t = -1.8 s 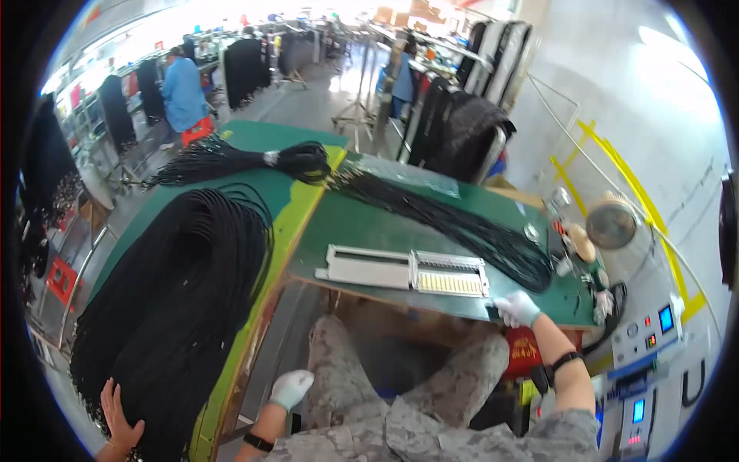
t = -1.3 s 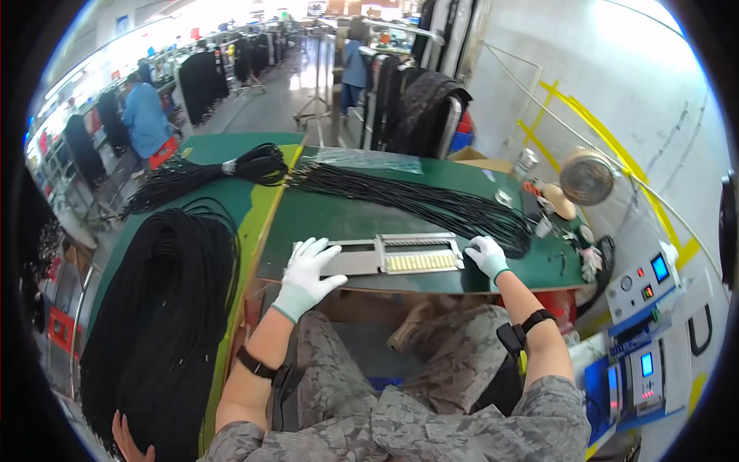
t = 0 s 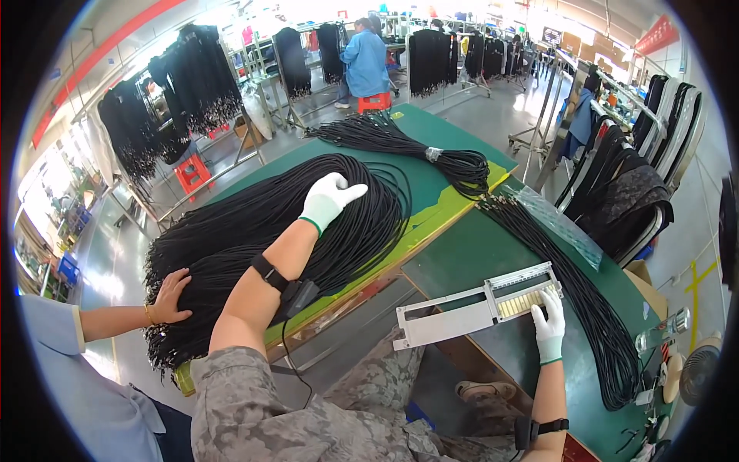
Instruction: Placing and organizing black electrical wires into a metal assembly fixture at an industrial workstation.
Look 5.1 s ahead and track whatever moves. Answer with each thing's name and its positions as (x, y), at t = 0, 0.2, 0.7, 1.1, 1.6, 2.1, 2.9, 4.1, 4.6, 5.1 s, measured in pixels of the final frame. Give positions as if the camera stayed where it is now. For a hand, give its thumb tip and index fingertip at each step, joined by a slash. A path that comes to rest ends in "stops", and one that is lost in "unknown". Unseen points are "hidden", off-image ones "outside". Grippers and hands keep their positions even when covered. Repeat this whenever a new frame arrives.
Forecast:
left hand: (361, 191)/(341, 190) (343, 176)/(343, 182) (329, 181)/(336, 185) (328, 183)/(335, 185) (346, 188)/(352, 193) (345, 186)/(350, 185) (336, 189)/(340, 188) (351, 178)/(353, 178) (359, 180)/(362, 181) (335, 190)/(345, 190)
right hand: (536, 309)/(543, 294) (541, 310)/(546, 296) (543, 310)/(547, 297) (544, 311)/(548, 298) (551, 309)/(552, 298) (550, 302)/(552, 289) (541, 302)/(543, 291) (522, 297)/(540, 262) (471, 273)/(492, 220) (556, 303)/(571, 287)

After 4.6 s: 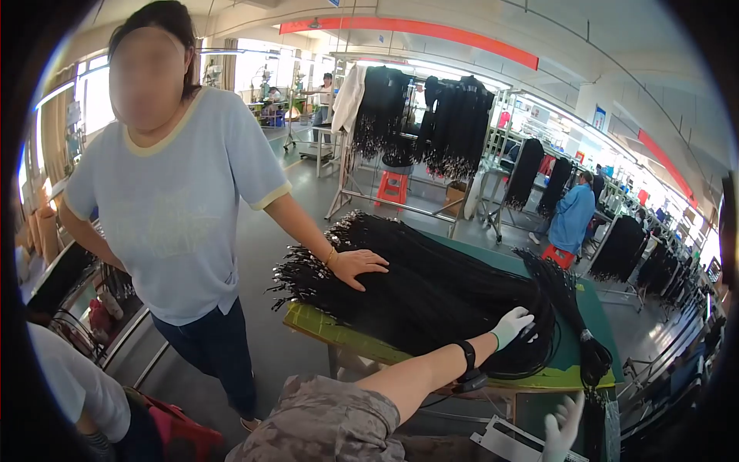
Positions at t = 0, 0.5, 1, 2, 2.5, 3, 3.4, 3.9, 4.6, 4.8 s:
small bunch of black wires: hidden hidden hidden (517, 309) (515, 302) (527, 299) (526, 345) (546, 272) (532, 282) (528, 307)
left hand: (530, 312)/(531, 314) (514, 306)/(517, 311) (513, 305)/(518, 309) (520, 314)/(518, 308) (519, 307)/(518, 299) (540, 296)/(533, 305) (524, 361)/(521, 354) (494, 296)/(512, 291) (419, 235)/(433, 230) (424, 227)/(436, 225)
right hand: (549, 417)/(585, 394) outside unknown

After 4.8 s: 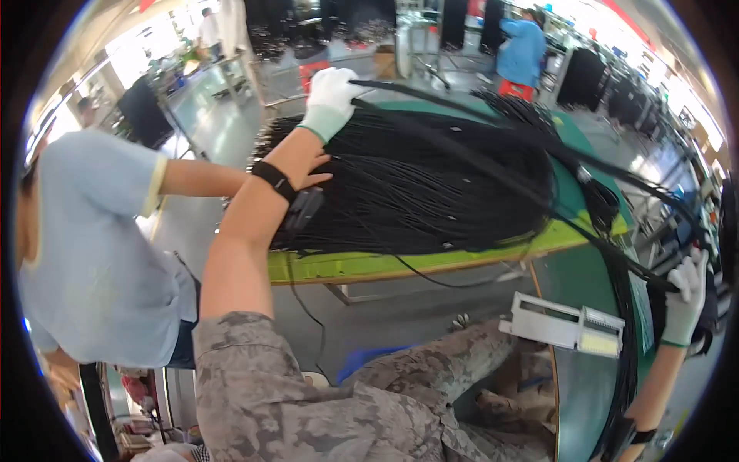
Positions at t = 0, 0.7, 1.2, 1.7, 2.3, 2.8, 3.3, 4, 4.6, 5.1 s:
small bunch of black wires: (520, 156) (547, 245) (577, 423) (575, 405) (578, 396) (577, 402) (580, 402) (591, 366) (591, 400) (591, 402)
long loose bundle of black wires: (626, 323) (626, 323) (626, 323) (639, 361) (630, 353) (630, 353) (636, 343) (644, 326) stops
left hand: (346, 95)/(360, 87) (404, 94)/(417, 90) (579, 335)/(578, 337) (557, 330)/(564, 337) (559, 333)/(565, 339) (561, 333)/(568, 341) (563, 336)/(569, 342) (577, 333)/(578, 333) (584, 370)/(583, 368) (585, 370)/(588, 364)
right hand: (701, 251)/(694, 246) (668, 366)/(660, 361) outside (603, 401)/(622, 394) (637, 388)/(646, 397) (644, 416)/(644, 435) (603, 419)/(618, 412) (579, 401)/(599, 383) (594, 422)/(616, 409) (587, 382)/(597, 373)

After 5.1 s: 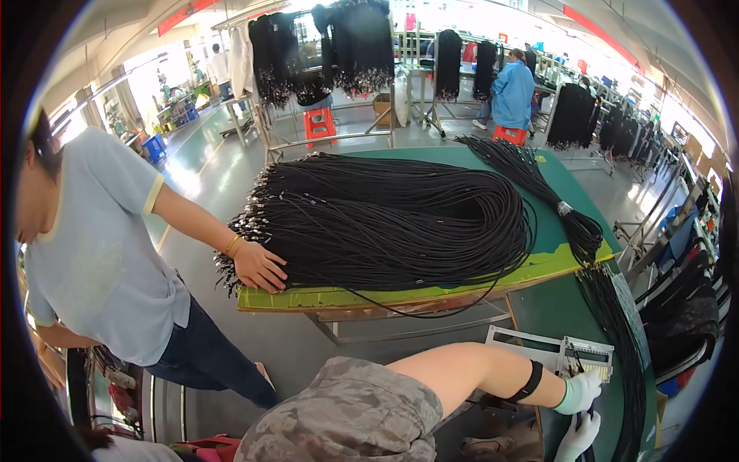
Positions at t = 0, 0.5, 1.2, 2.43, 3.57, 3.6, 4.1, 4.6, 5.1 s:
metal assembly fixture: (554, 355) (547, 350) (557, 358) (541, 373) (541, 373) (541, 373) (541, 377) stops
small bunch of black wires: (584, 433) (586, 452) (587, 356) (584, 371) (590, 452) (590, 459) outside (592, 461) (593, 453)
left hand: (577, 403)/(580, 397) (533, 341)/(538, 333) (524, 364)/(549, 349) (472, 379)/(489, 354) (476, 359)/(485, 344) (484, 357)/(494, 342) (545, 362)/(559, 342) (545, 370)/(558, 362) (551, 379)/(550, 375)
right hand: (579, 415)/(589, 405) (581, 404)/(587, 399) (581, 396)/(586, 394) (577, 402)/(583, 398) (574, 405)/(584, 397) (574, 408)/(585, 399) (564, 404)/(572, 398) (561, 405)/(566, 400) (549, 395)/(555, 390)

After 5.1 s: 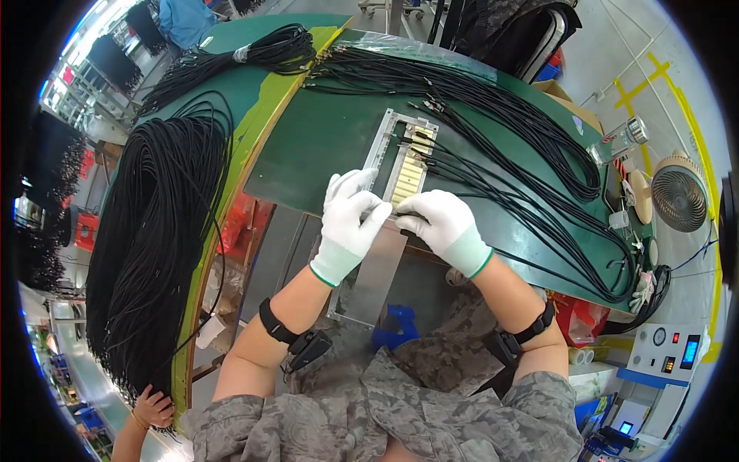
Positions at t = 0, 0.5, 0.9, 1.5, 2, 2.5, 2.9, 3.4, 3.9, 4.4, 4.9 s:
left hand: (383, 206)/(379, 203) (371, 214)/(357, 181) (376, 224)/(359, 183) (403, 239)/(402, 205) (386, 194)/(379, 188) (357, 182)/(357, 176) (360, 185)/(362, 174) (401, 219)/(401, 200) (377, 184)/(374, 185) (356, 176)/(358, 175) (363, 178)/(365, 172)
right hand: (402, 221)/(405, 209) (430, 211)/(434, 208) (425, 215)/(429, 214) (428, 207)/(434, 199) (398, 205)/(401, 196) (431, 202)/(435, 203) (432, 199)/(436, 200) (444, 176)/(451, 171) (416, 197)/(422, 188) (416, 201)/(418, 194) (421, 195)/(424, 191)

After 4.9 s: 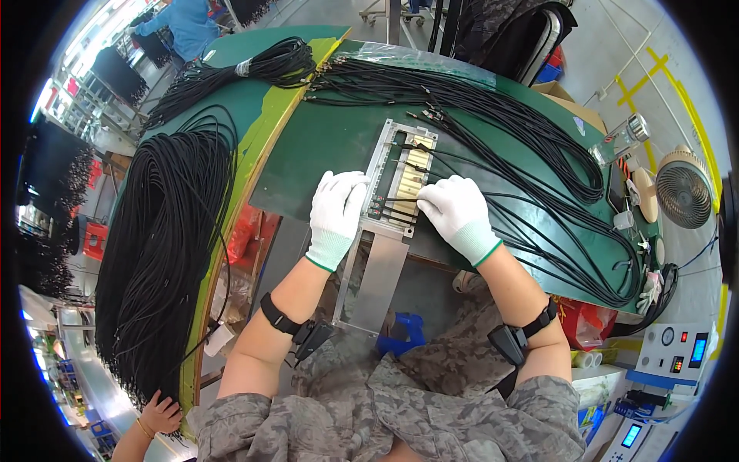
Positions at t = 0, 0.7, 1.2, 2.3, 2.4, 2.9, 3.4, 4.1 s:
metal assembly fixture: (385, 225) (384, 226) (384, 226) (385, 224) (386, 225) (384, 230) (390, 236) (388, 240)
small bunch of black wires: (545, 237) (544, 237) (546, 237) (565, 243) (567, 243) (569, 245) (560, 240) (553, 241)
left hand: (365, 189)/(367, 183) (391, 201)/(388, 192) (381, 198)/(377, 195) (361, 182)/(367, 174) (362, 186)/(368, 178) (395, 213)/(397, 196) (401, 214)/(400, 204) (368, 188)/(370, 182)
right hand: (423, 204)/(425, 199) (423, 195)/(429, 187) (409, 205)/(413, 201) (430, 199)/(434, 199) (426, 201)/(430, 199) (430, 189)/(435, 184) (449, 184)/(453, 181) (432, 207)/(437, 203)

